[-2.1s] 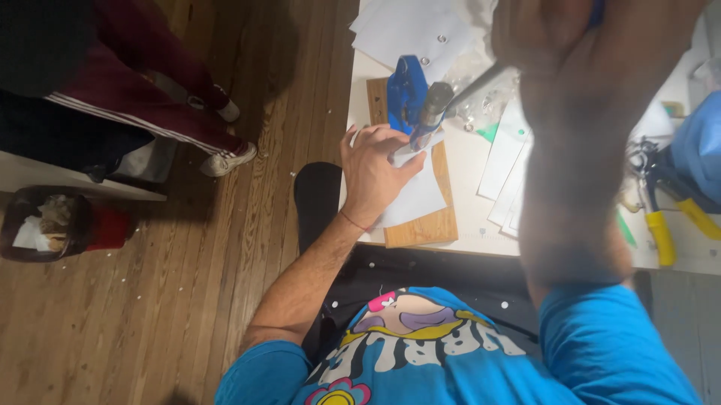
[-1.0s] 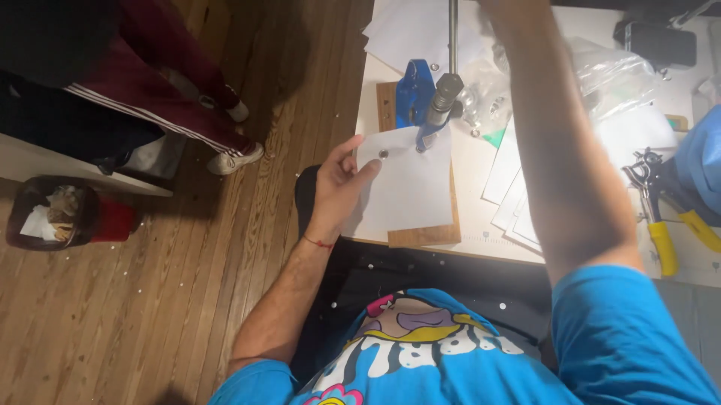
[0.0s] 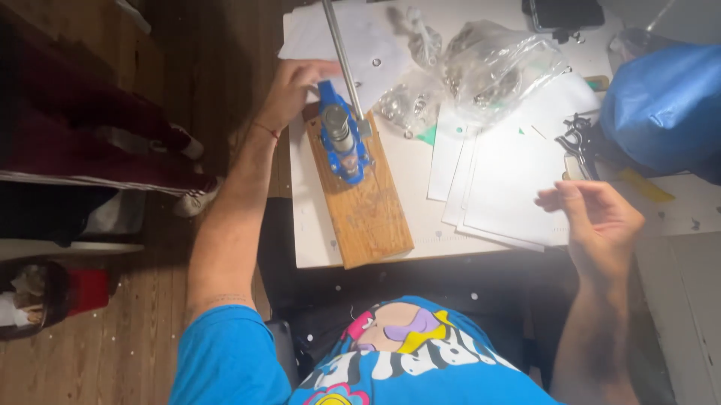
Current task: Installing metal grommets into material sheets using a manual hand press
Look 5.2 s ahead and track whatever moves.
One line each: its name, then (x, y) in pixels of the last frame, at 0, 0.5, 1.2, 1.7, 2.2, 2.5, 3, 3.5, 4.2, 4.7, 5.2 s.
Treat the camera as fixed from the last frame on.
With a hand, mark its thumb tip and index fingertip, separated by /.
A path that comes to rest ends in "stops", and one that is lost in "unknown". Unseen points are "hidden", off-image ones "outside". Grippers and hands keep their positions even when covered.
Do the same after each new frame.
white sheet with two holes: (338, 47) (356, 55) (352, 60) stops
white sheet with two holes: (516, 189) (516, 189) (518, 193) (596, 197) (550, 201) (547, 206) (528, 214) (513, 223) (476, 246) (476, 283) (417, 236)
small metal grommet: hidden hidden hidden hidden hidden (524, 136) (496, 195) (482, 204) (475, 281) (464, 272) (409, 212)
left hand: (312, 64)/(336, 61) (372, 95)/(371, 36) (381, 203)/(380, 199) (486, 74)/(490, 85) (483, 71)/(489, 79) (511, 137)/(510, 136) (491, 204)/(492, 194) (476, 208)/(447, 179) (474, 281)/(471, 290) (461, 276)/(451, 282) (389, 231)/(379, 203)
right hand: (560, 181)/(553, 185) (496, 253)/(507, 210) (525, 243)/(527, 238) (638, 210)/(667, 194) (617, 208)/(621, 205) (615, 208)/(626, 209) (604, 219)/(618, 220) (592, 224)/(603, 227) (569, 204)/(560, 190) (473, 267)/(458, 251) (409, 223)/(410, 221)

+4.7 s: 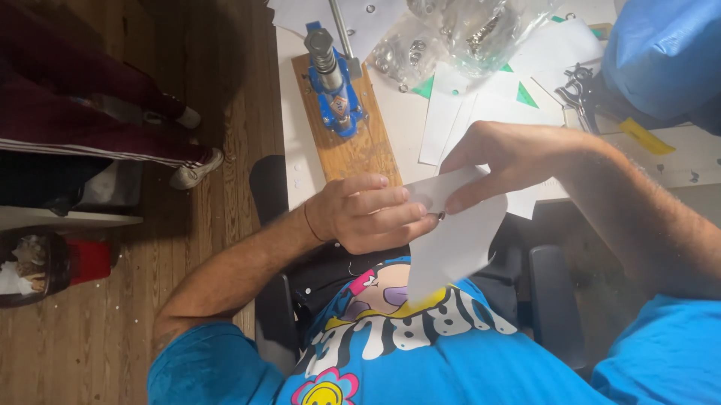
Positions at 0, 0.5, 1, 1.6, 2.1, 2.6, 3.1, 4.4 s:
white sheet with two holes: (453, 231) (396, 188) (369, 151) (362, 149) (361, 138) (364, 135) (357, 140) (354, 145)
small metal grommet: (437, 215) (386, 159) (347, 115) hidden hidden hidden hidden hidden
left hand: (434, 217)/(423, 223) (366, 178)/(357, 151) (338, 129)/(327, 107) (343, 123)/(332, 109) stops
right hand: (446, 208)/(435, 197) (389, 172)/(391, 173) (351, 114)/(351, 112) (370, 100)/(368, 76) (423, 56)/(427, 58) (431, 56)/(430, 56) (426, 47)/(426, 51) (347, 120)/(351, 127)

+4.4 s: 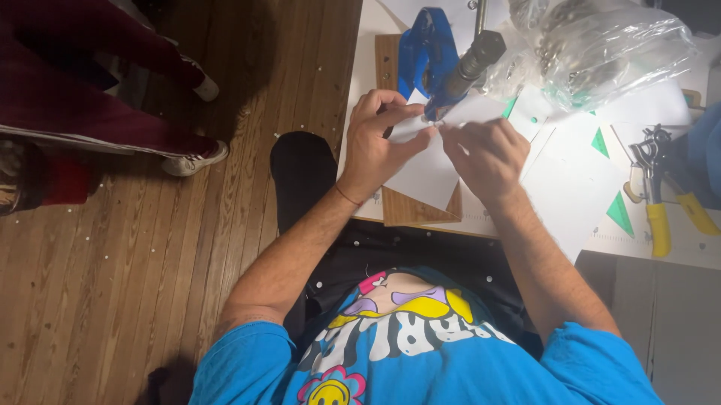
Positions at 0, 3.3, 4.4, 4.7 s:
white sheet with two holes: (437, 152) (401, 177) (408, 204) (402, 200)
small metal grommet: hidden (385, 143) (386, 174) (381, 171)
left hand: (432, 126)/(424, 111) (374, 156)/(364, 127) (387, 181)/(375, 155) (384, 178)/(371, 154)

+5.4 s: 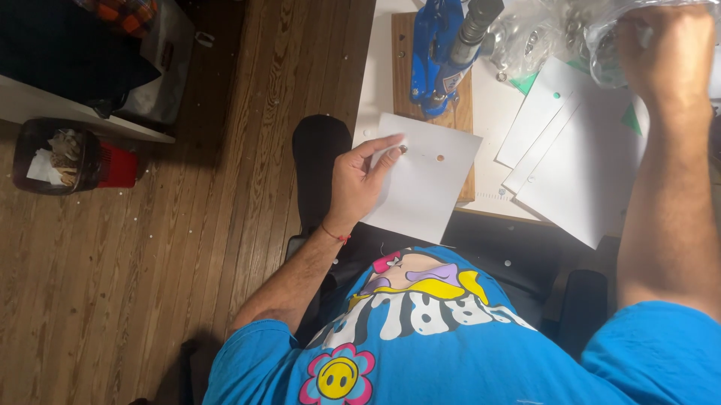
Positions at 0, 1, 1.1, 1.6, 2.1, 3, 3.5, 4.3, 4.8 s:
white sheet with two holes: (419, 178) (444, 177) (430, 174) (465, 194) (456, 211) (443, 186) (432, 144) (422, 128) (428, 125)
small metal grommet: (402, 149) (425, 167) (427, 173) (439, 209) (441, 179) (428, 164) (407, 128) (396, 108) (400, 103)
small metal grommet: hidden hidden (489, 153) hidden hidden (469, 178) (447, 117) (436, 95) (439, 93)
left hand: (400, 155)/(402, 140) (422, 177)/(401, 122) (413, 183)/(392, 139) (438, 248)/(435, 246) (448, 183)/(435, 197) (431, 161)/(424, 175) (398, 131)/(373, 167) (387, 113)/(393, 123) (387, 113)/(373, 92)
right hand: (634, 28)/(628, 29) (474, 172)/(474, 162) (491, 162)/(492, 148) (536, 149)/(540, 138) (490, 185)/(492, 179) (475, 176)/(474, 161) (456, 111)/(468, 92) (447, 88)/(461, 76) (448, 87)/(460, 72)

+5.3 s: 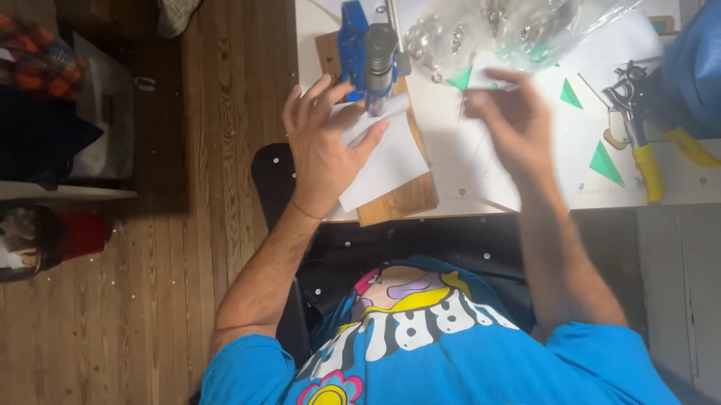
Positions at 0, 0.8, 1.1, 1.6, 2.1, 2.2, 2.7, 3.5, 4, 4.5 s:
white sheet with two holes: (381, 155) (378, 154) (377, 153) (376, 154) (372, 153) (372, 153) (373, 158) (367, 160) stops
metal lever of the hand press: (393, 20) (393, 20) (393, 20) (393, 20) (393, 20) (393, 20) (393, 20) hidden hidden (394, 38)
thin metal washer ring: hidden hidden hidden (469, 36) (464, 80) (448, 80) (389, 105) hidden hidden hidden
right hand: (469, 96)/(472, 79) (459, 47)/(462, 46) (460, 53)/(469, 54) (469, 30)/(474, 42) (483, 77)/(471, 79) (463, 78)/(455, 96) (390, 108)/(390, 114) (381, 120)/(379, 114) unknown

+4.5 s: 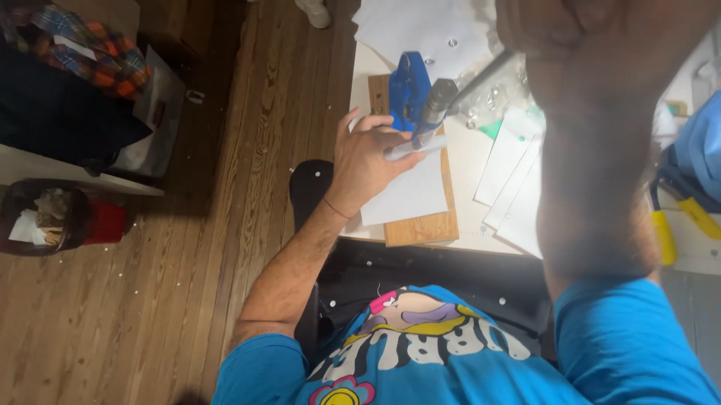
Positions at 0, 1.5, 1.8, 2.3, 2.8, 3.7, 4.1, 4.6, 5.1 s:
white sheet with two holes: (406, 182) (394, 198) (441, 214) (525, 303) (546, 305) (520, 250) (510, 300) (510, 302) (343, 185)
metal lever of the hand press: (487, 74) (448, 58) hidden hidden hidden hidden hidden (492, 86) (492, 86)
small metal grommet: hidden (403, 167) (441, 216) hidden hidden hidden (465, 305) (474, 287) hidden
small metal grommet: hidden hidden hidden (529, 292) (554, 309) (554, 288) (552, 312) (552, 290) hidden
left hand: (420, 156)/(411, 141) (406, 178)/(403, 157) (451, 229)/(443, 197) (539, 334)/(520, 260) (559, 358)/(537, 265) (472, 292)/(485, 298) (471, 322)/(473, 321) (463, 295)/(472, 308) (322, 138)/(311, 147)
right hand: outside/(581, 39) (541, 38)/(515, 73) (488, 207)/(464, 202) (543, 284)/(524, 290) (570, 294)/(546, 307) (570, 318)/(568, 309) (554, 327)/(570, 334) (604, 327)/(577, 308) (563, 199)/(560, 190)

